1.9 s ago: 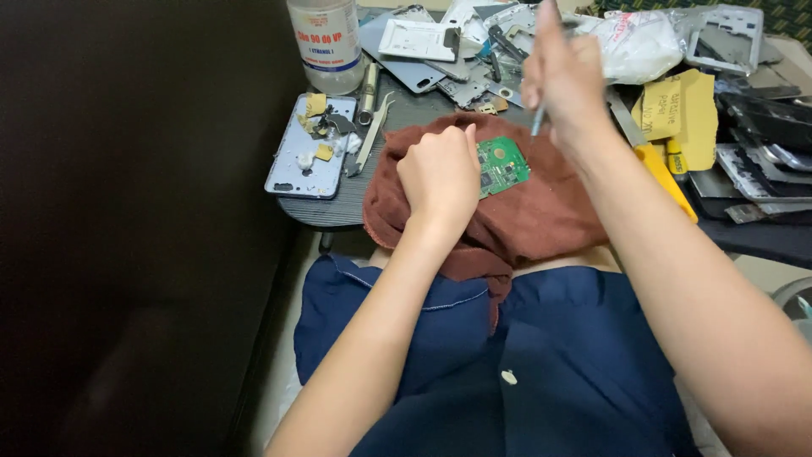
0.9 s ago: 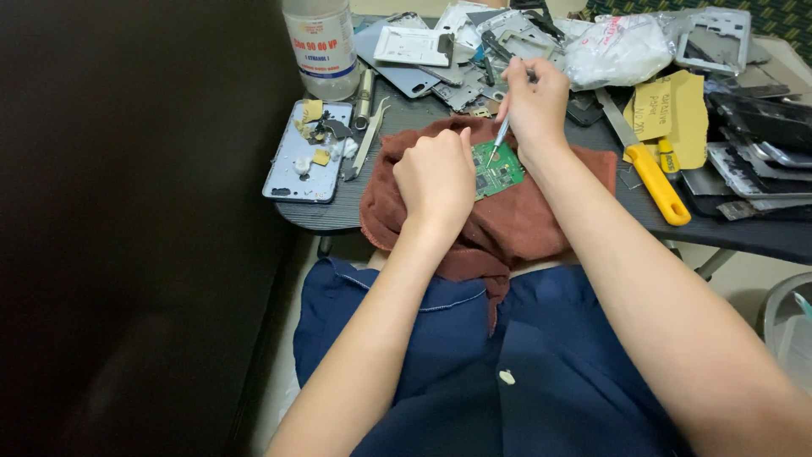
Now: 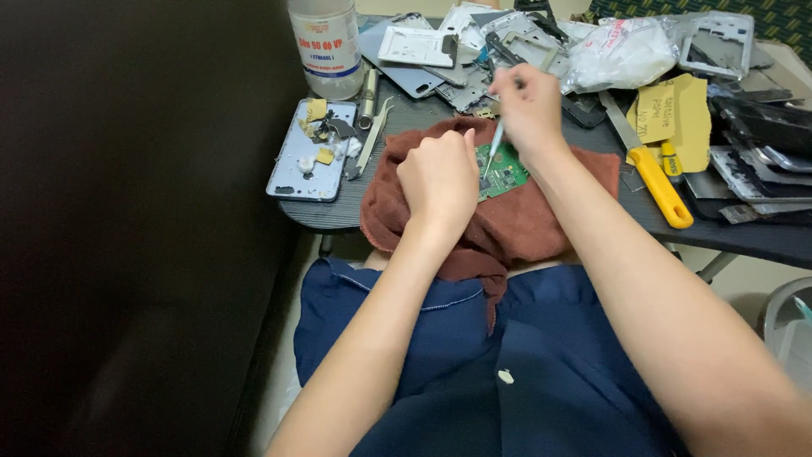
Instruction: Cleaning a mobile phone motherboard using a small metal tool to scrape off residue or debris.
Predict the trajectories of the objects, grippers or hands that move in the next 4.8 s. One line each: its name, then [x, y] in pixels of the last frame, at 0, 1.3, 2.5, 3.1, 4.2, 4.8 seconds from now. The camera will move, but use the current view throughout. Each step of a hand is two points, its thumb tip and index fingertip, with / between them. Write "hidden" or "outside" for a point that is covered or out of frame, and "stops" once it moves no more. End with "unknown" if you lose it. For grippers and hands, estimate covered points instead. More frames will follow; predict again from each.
left hand: [467, 133]/[451, 161] [466, 135]/[455, 177] [471, 134]/[459, 173] [471, 135]/[458, 173] [470, 136]/[456, 172] [469, 136]/[452, 163]
right hand: [498, 74]/[491, 92] [484, 84]/[479, 98] [488, 82]/[487, 90] [492, 85]/[493, 91] [477, 106]/[490, 93] [499, 105]/[505, 95]

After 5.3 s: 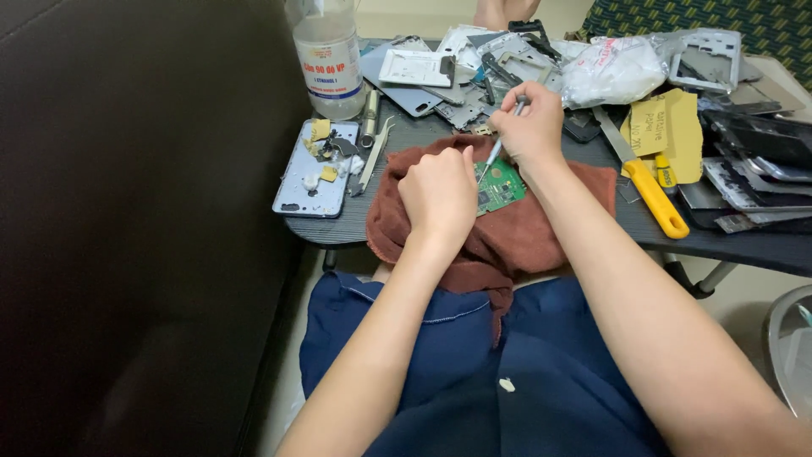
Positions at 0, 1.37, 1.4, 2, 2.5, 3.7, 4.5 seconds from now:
small gray precision screwdriver: [500, 142] [524, 121] [528, 119] [526, 126] [519, 118] [499, 119] [530, 120]
left hand: [466, 151]/[449, 177] [469, 147]/[452, 174] [469, 147]/[453, 174] [470, 144]/[454, 171] [525, 125]/[519, 109] [513, 134]/[501, 119] [465, 111]/[476, 117]
right hand: [497, 119]/[504, 111] [527, 83]/[554, 62] [528, 78]/[555, 58] [499, 151]/[498, 133] [493, 149]/[500, 151] [493, 144]/[494, 151] [502, 127]/[498, 144]

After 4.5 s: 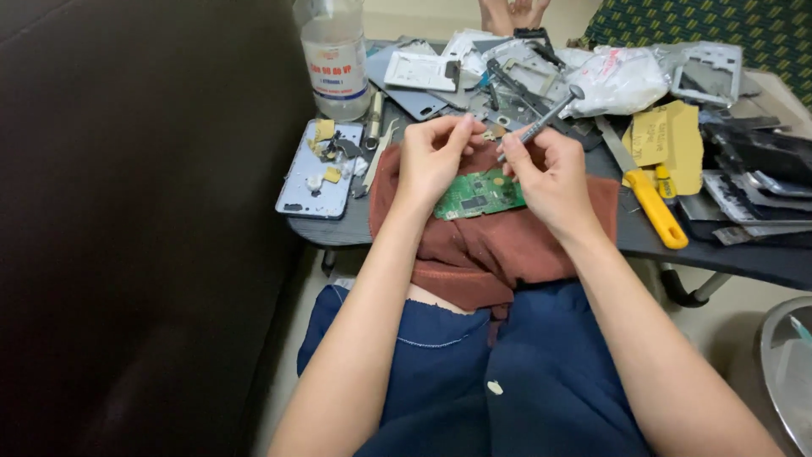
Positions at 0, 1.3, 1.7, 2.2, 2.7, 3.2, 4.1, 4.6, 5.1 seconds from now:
small gray precision screwdriver: [533, 129] [494, 125] [491, 121] [490, 122] [488, 126] stops
left hand: [469, 118]/[480, 125] [500, 140]/[489, 124] [499, 139]/[488, 128] [492, 136]/[486, 130] [497, 145]/[482, 134] [495, 145]/[477, 139] [488, 141]/[480, 135] [492, 143]/[476, 137] [496, 148]/[481, 143]
right hand: [506, 135]/[501, 152] [484, 142]/[481, 167] [489, 139]/[481, 163] [480, 155]/[477, 159] [485, 153]/[480, 172] [479, 158]/[479, 170] [480, 157]/[476, 173] [482, 154]/[481, 176] [488, 152]/[481, 176]

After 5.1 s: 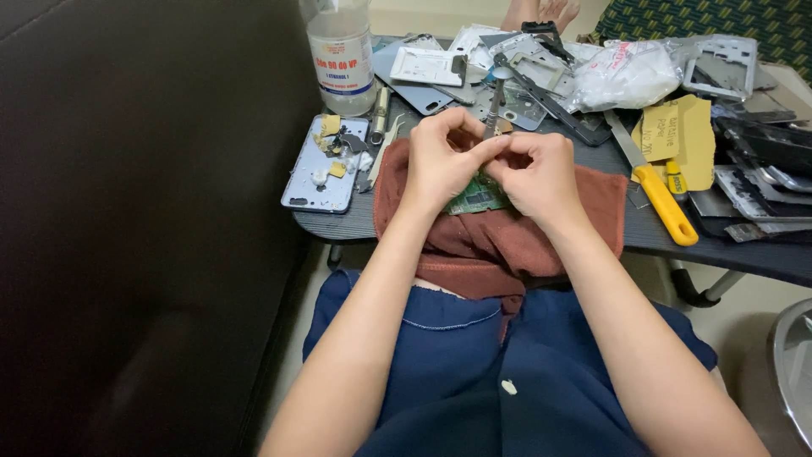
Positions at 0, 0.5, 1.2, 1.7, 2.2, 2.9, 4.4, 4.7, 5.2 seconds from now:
small gray precision screwdriver: [491, 121] [495, 122] [494, 119] [495, 116] [496, 117] [508, 117] [497, 120] [498, 114] [504, 118]
left hand: [503, 141]/[488, 137] [503, 143]/[490, 137] [496, 132]/[491, 131] [496, 134]/[494, 134] [493, 133]/[497, 129] [493, 129]/[500, 123] [502, 137]/[491, 128] stops

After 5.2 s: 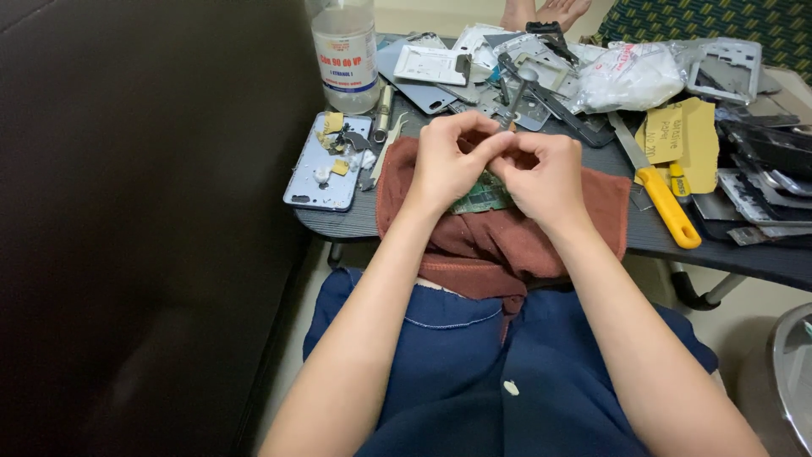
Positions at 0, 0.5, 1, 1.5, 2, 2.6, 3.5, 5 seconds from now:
right hand: [500, 144]/[493, 161] [502, 146]/[495, 165] [502, 145]/[496, 167] [500, 144]/[493, 166] [498, 139]/[499, 140] [486, 156]/[493, 167] [490, 155]/[498, 178] [499, 150]/[499, 180]

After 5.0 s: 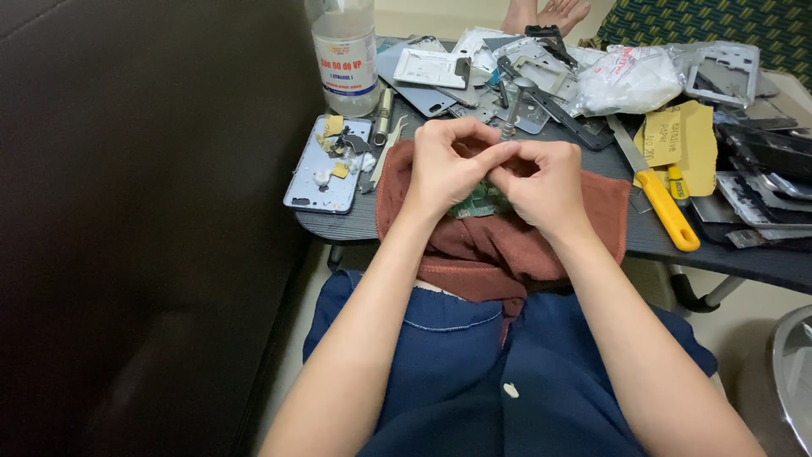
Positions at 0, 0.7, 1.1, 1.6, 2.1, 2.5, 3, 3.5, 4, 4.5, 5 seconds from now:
small gray precision screwdriver: [509, 127] [510, 127] [511, 129] [504, 131] [502, 126] [507, 124] [510, 126] [501, 128] [510, 134] [499, 123] [493, 115]
left hand: [508, 147]/[503, 136] [513, 144]/[516, 128] [507, 145]/[504, 129] [513, 146]/[507, 132] [504, 143]/[508, 131] [505, 139]/[513, 128] [511, 142]/[515, 128] [514, 145]/[505, 130] [514, 150]/[511, 135] [499, 136]/[504, 129] [495, 125]/[511, 123]
right hand: [498, 151]/[498, 182] [503, 150]/[501, 178] [503, 147]/[501, 178] [502, 149]/[500, 181] [499, 153]/[496, 175] [501, 150]/[494, 172] [502, 150]/[495, 174] [497, 147]/[498, 178] [501, 149]/[502, 178] [491, 146]/[491, 173] [480, 157]/[489, 166]

